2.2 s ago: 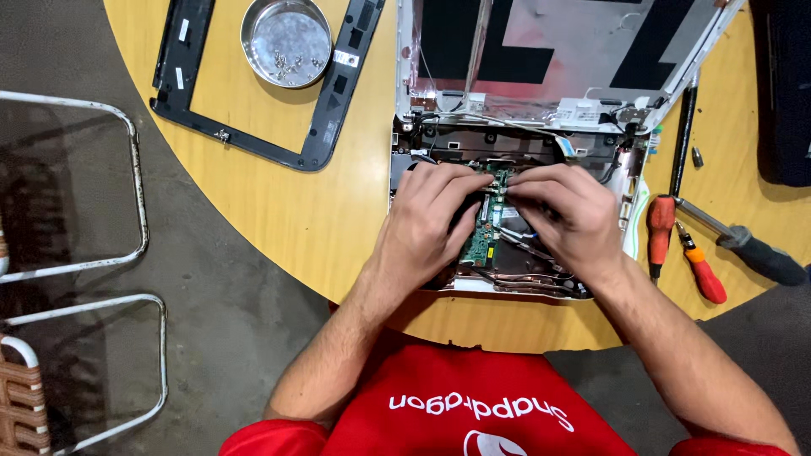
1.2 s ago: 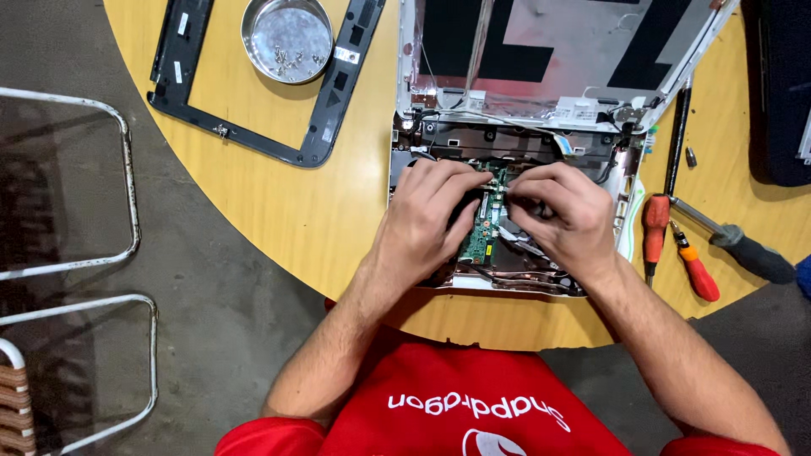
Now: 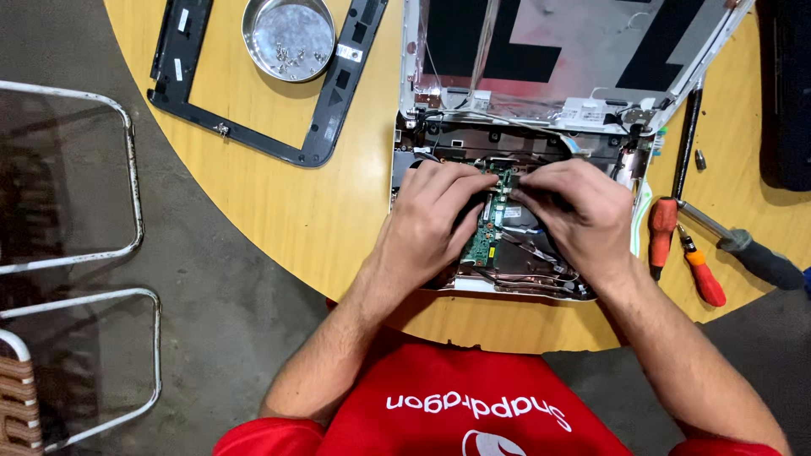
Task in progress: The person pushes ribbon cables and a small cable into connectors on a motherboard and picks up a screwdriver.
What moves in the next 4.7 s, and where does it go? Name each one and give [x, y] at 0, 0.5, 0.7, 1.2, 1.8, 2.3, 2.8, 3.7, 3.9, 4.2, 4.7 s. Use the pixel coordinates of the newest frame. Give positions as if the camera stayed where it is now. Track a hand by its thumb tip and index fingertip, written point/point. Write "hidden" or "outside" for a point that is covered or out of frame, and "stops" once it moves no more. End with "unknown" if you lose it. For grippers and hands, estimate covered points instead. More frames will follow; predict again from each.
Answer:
black display cable: [601, 184] [571, 178] [571, 179] [571, 178] [576, 179] [595, 182] hidden hidden hidden hidden hidden
right hand: [521, 186]/[521, 184] [524, 216]/[518, 200] [519, 216]/[513, 195] [516, 218]/[511, 193] [522, 206]/[513, 194] [523, 193]/[515, 186] [517, 194]/[516, 188] [516, 190]/[510, 189] [523, 195]/[520, 189] [524, 199]/[522, 189] [516, 198]/[512, 188]

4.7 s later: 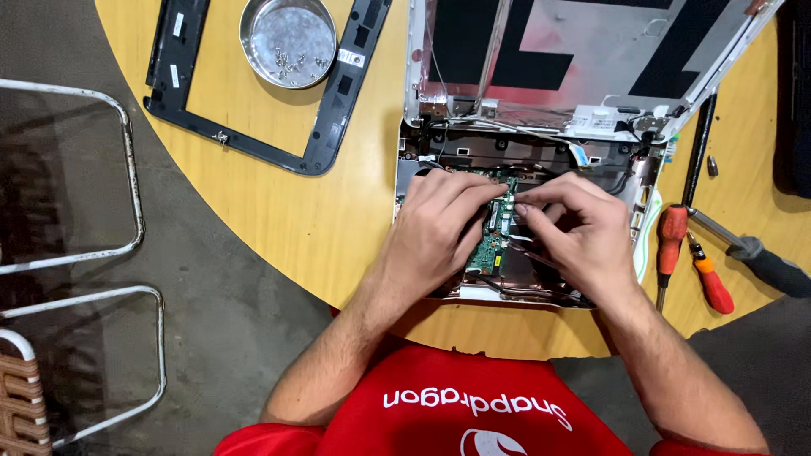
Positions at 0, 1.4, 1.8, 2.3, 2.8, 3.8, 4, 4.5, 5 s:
white ribbon cable: [530, 253] [530, 253] [530, 253] [530, 253] [530, 253] [557, 267] [553, 263] [542, 259] [529, 253]
left hand: [480, 210]/[501, 191] [480, 212]/[504, 191] [479, 211]/[503, 192] [479, 209]/[501, 192] [474, 220]/[495, 202] [529, 266]/[545, 241] [535, 260]/[544, 251] [529, 263]/[526, 255] [544, 264]/[542, 255]
right hand: [522, 208]/[518, 198] [523, 200]/[520, 196] [525, 201]/[528, 190] [522, 200]/[520, 196] [716, 255]/[718, 256] [592, 295]/[603, 275] [591, 291]/[599, 275] [574, 312]/[581, 297] [582, 309]/[584, 300]

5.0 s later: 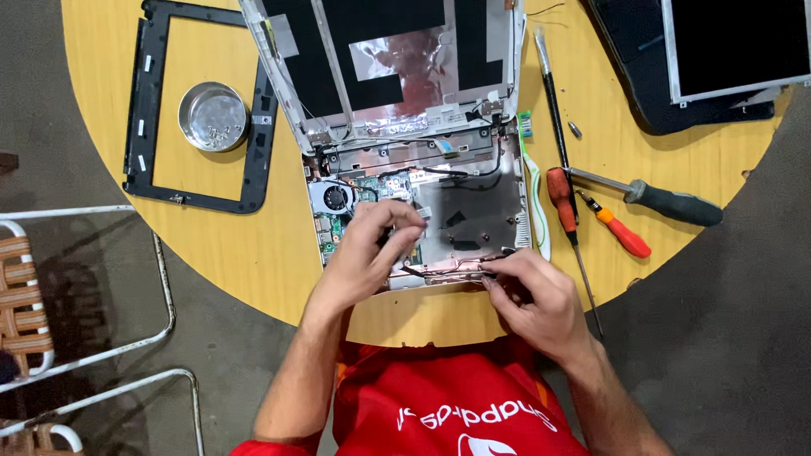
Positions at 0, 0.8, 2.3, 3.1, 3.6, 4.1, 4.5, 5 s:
white ribbon cable: [419, 233] hidden [445, 238] [453, 242] [424, 236] [444, 231] stops
left hand: [424, 236]/[424, 230] [443, 238]/[442, 223] [427, 245]/[428, 235] [399, 259]/[407, 240] [344, 248]/[352, 241] [300, 245]/[303, 250] [301, 246]/[301, 250] [322, 243]/[331, 246]
right hand: [487, 275]/[480, 265] [505, 280]/[506, 267] [452, 243]/[451, 241] [423, 240]/[443, 189] [417, 246]/[418, 231] [436, 216]/[434, 208] [444, 208]/[446, 201] [441, 214]/[441, 206]

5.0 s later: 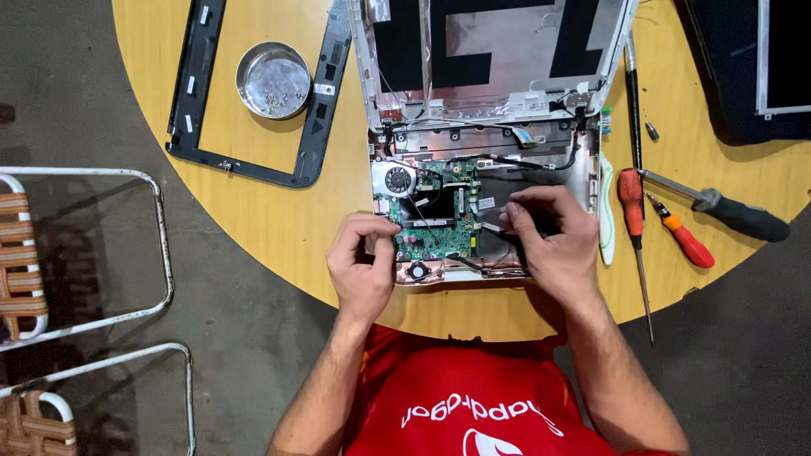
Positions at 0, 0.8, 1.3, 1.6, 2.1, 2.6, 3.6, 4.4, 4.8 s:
white ribbon cable: [495, 228] [494, 229] [492, 230] [490, 231] [533, 229] [533, 229] hidden hidden hidden
thin small cable with plug: [428, 198] [428, 198] [428, 198] [423, 194] [421, 182] [414, 181] stops
left hand: [385, 228]/[396, 232] [384, 222]/[382, 203] [399, 206]/[399, 206] [420, 192]/[413, 190] [418, 184]/[409, 187] [410, 191]/[408, 185] stops
right hand: [511, 208]/[512, 199] [520, 211]/[519, 198] [505, 213]/[504, 203] [502, 215]/[500, 204] [432, 199]/[427, 184] [427, 193]/[418, 184] [441, 184]/[427, 182] [429, 183]/[427, 180] [426, 175]/[426, 178]

